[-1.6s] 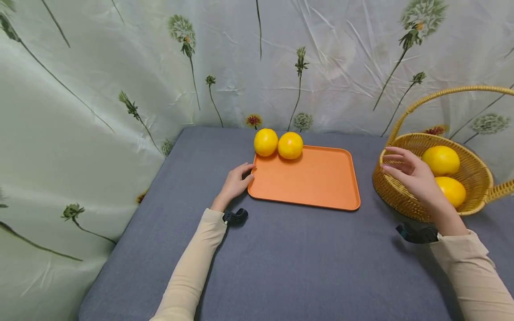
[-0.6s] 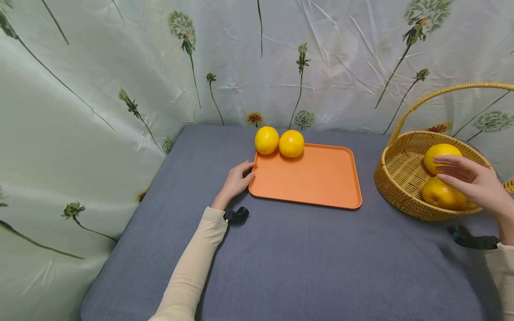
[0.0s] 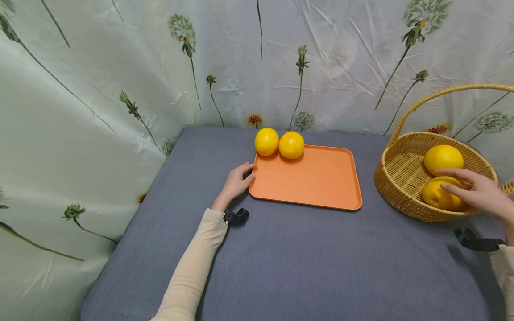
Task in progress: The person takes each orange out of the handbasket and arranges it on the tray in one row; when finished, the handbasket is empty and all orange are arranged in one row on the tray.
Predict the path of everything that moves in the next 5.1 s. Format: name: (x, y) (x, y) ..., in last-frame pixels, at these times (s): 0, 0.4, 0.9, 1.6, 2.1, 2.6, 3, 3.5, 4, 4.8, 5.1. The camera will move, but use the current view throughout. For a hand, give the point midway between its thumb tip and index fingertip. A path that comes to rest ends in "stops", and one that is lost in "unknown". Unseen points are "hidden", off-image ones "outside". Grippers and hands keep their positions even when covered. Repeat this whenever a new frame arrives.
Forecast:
orange: (443, 193) (439, 196) (438, 195) (438, 194) (434, 189) (430, 178) (427, 171) (421, 164) (414, 158) (396, 149) (387, 148)
right hand: (438, 180) (432, 186) (433, 182) (429, 193) (426, 181) (428, 169) (427, 161) (426, 156) (421, 150) (402, 142) (393, 140)

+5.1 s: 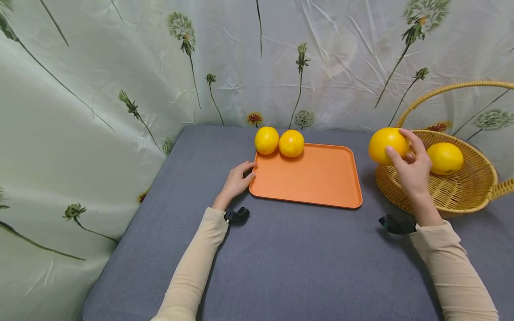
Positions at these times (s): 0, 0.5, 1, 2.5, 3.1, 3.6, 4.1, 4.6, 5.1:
orange: (388, 146) (372, 145) (357, 144) (328, 150) (328, 149) (317, 145) stops
right hand: (394, 139) (377, 137) (361, 135) (327, 138) (331, 138) (320, 136) (320, 135) (322, 136) (334, 138)

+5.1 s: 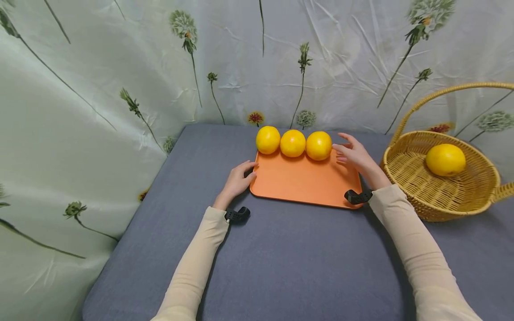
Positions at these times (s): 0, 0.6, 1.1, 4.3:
right hand: (335, 138) (348, 136) (361, 133) unknown

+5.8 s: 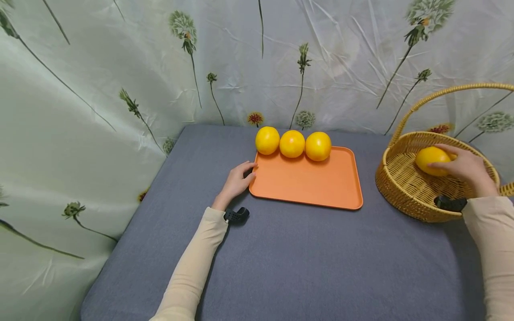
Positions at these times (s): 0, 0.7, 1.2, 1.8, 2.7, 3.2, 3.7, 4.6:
orange: (434, 161) (438, 158) (443, 153) (438, 151) (431, 143) (416, 140) (396, 139) (360, 144)
right hand: (437, 151) (442, 146) (447, 141) (441, 140) (438, 139) (424, 135) (403, 135) (364, 139)

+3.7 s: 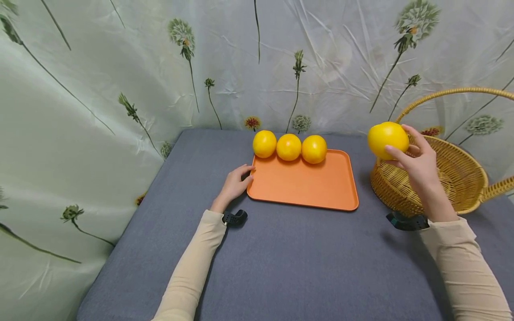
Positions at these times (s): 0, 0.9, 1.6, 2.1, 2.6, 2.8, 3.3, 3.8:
orange: (388, 141) (355, 146) (343, 153) (341, 157) (342, 157) (342, 156) (340, 153) (339, 151)
right hand: (394, 137) (358, 141) (345, 145) stops

